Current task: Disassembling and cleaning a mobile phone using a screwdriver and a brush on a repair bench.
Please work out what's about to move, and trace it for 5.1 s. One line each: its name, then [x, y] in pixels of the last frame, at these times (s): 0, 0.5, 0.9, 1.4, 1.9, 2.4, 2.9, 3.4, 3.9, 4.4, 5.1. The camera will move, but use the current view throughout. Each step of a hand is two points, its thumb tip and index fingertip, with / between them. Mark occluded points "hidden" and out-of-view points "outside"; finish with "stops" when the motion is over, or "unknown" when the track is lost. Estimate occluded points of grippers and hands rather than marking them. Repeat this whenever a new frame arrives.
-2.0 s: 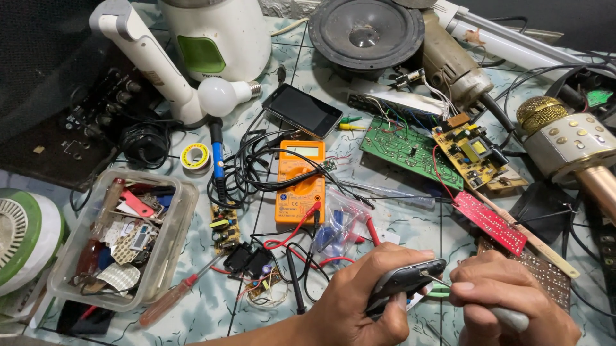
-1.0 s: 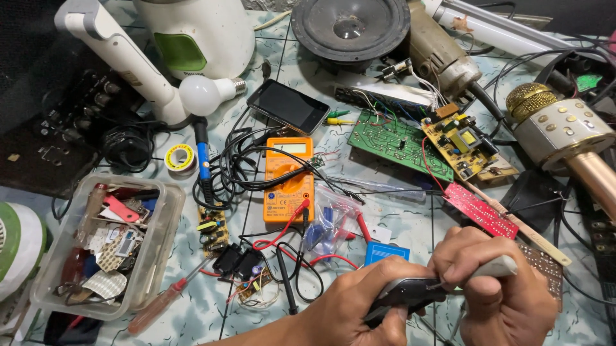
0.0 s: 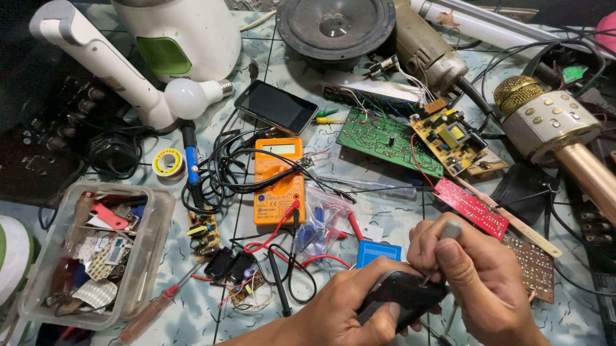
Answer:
small screwdriver with gray handle: [439, 252] [446, 255] [446, 255] [450, 257] [449, 258] [447, 254] [449, 255] [452, 264] stops
right hand: [450, 247]/[429, 270] [457, 256]/[430, 271] [456, 254]/[434, 271] [459, 257]/[431, 268] [460, 260]/[433, 274] [453, 253]/[432, 274] [454, 256]/[431, 271] [462, 271]/[430, 281] [465, 262]/[433, 270] [463, 264]/[431, 272] [463, 267]/[431, 276]

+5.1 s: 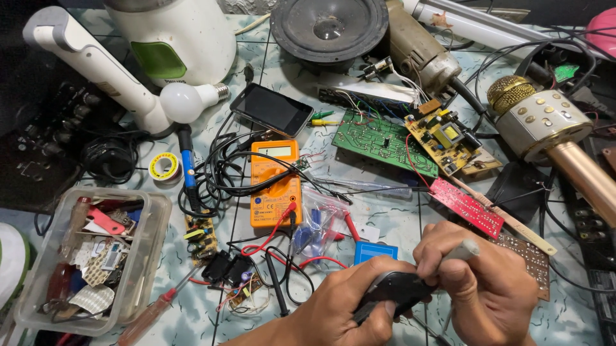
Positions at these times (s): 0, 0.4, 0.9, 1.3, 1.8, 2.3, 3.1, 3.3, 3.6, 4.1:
right hand: [456, 267]/[426, 276] [454, 270]/[425, 278] [457, 265]/[427, 274] [459, 263]/[430, 275] [453, 266]/[424, 272] [455, 263]/[425, 272] [454, 254]/[428, 274] [453, 259]/[424, 270] [457, 258]/[426, 271] [450, 264]/[418, 270]

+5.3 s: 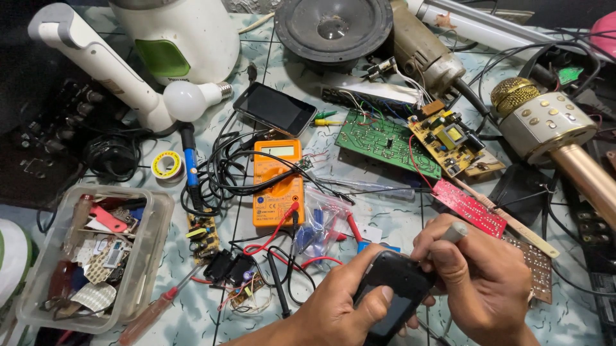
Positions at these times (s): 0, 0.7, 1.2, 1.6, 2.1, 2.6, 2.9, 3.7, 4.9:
black smartphone with back cover removed: [389, 297] [389, 296] [387, 291] [384, 288] [383, 289] [382, 289] [382, 288] [379, 288] [371, 283]
small screwdriver with gray handle: [440, 245] [444, 244] [436, 253] [430, 250] [421, 249] [417, 255] [416, 256] [422, 254] [402, 254]
left hand: [393, 289]/[411, 271] [392, 288]/[409, 271] [389, 278]/[399, 265] [387, 267]/[396, 259] [383, 268]/[398, 258] [382, 269]/[395, 257] [382, 269]/[392, 258] [371, 259]/[404, 241] [358, 235]/[400, 232]
right hand: [444, 245]/[423, 264] [442, 242]/[413, 247] [433, 258]/[414, 243] [424, 255]/[420, 243] [413, 253]/[408, 242] [408, 256]/[406, 245] [407, 256]/[404, 247] [413, 253]/[412, 243] [391, 257]/[392, 252]

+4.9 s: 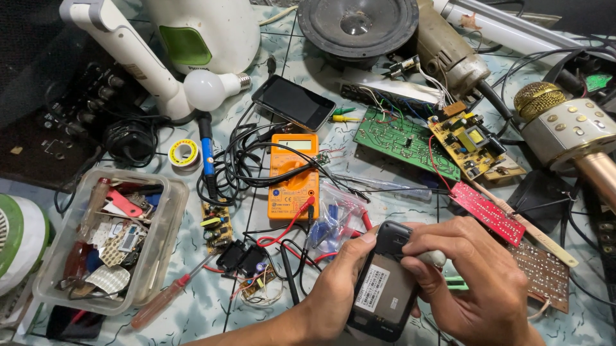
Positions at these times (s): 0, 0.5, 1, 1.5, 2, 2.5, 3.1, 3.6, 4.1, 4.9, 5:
small screwdriver with gray handle: [423, 255] [421, 255] [431, 255] [437, 262] [447, 249] [452, 246] [452, 247] [468, 247] stops
left hand: [373, 233]/[416, 233] [373, 231]/[419, 229] [366, 231]/[416, 215] [366, 233]/[413, 217] [365, 230]/[423, 232] [377, 237]/[410, 234] [372, 228]/[417, 239] [365, 218]/[432, 259] [363, 217]/[429, 249] [360, 215]/[430, 248] [361, 216]/[430, 257]
right hand: [411, 257]/[411, 252] [410, 259]/[411, 255] [417, 260]/[421, 245] [414, 264]/[426, 248] [433, 251]/[448, 240] [439, 245]/[452, 235] [440, 246]/[453, 235] [456, 241]/[466, 235] stops

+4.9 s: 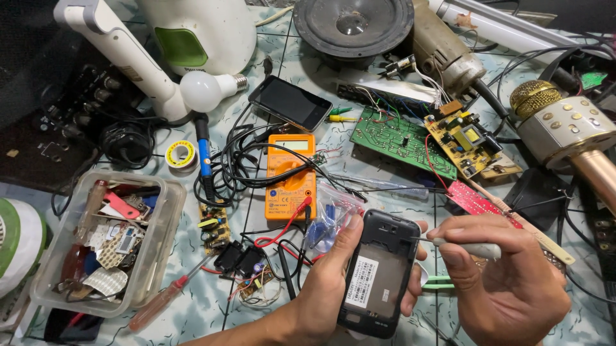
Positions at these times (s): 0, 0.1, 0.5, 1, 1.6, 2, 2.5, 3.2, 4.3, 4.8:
small screwdriver with gray handle: [460, 247] [459, 246] [460, 246] [455, 246] [440, 252] [419, 266] [412, 264] [412, 265] [416, 266] [410, 270]
left hand: [356, 215]/[425, 248] [357, 216]/[425, 257] [357, 217]/[429, 245] [354, 217]/[432, 236] [353, 218]/[423, 270] [352, 220]/[429, 236] [356, 222]/[431, 240] [357, 222]/[432, 250] [354, 221]/[429, 245] [357, 222]/[428, 262]
right hand: [450, 242]/[457, 233] [449, 241]/[457, 234] [448, 240]/[457, 234] [446, 241]/[455, 234] [431, 253]/[438, 241] [405, 265]/[410, 255] [399, 267]/[406, 253] [398, 269]/[403, 256] [402, 268]/[405, 258] [391, 270]/[397, 260]

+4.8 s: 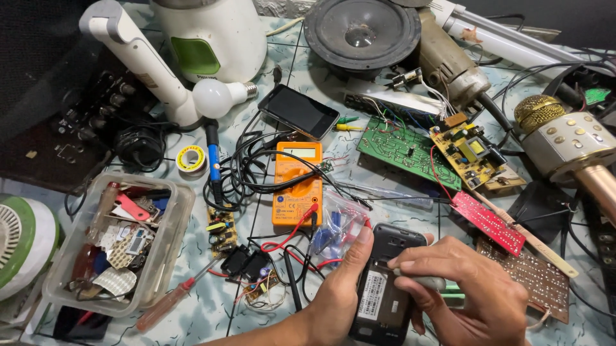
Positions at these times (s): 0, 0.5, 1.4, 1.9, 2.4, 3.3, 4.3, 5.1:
left hand: [362, 229]/[432, 270] [367, 229]/[423, 248] [357, 227]/[427, 238] [357, 229]/[429, 289] [365, 227]/[424, 236] [360, 230]/[423, 289] [364, 225]/[423, 247] [366, 225]/[404, 260]
right hand: [396, 276]/[402, 267] [394, 282]/[399, 269] [412, 273]/[412, 270] [399, 277]/[405, 270] [402, 277]/[407, 273] [397, 278]/[408, 274] [413, 286]/[408, 276] [405, 289]/[401, 277]

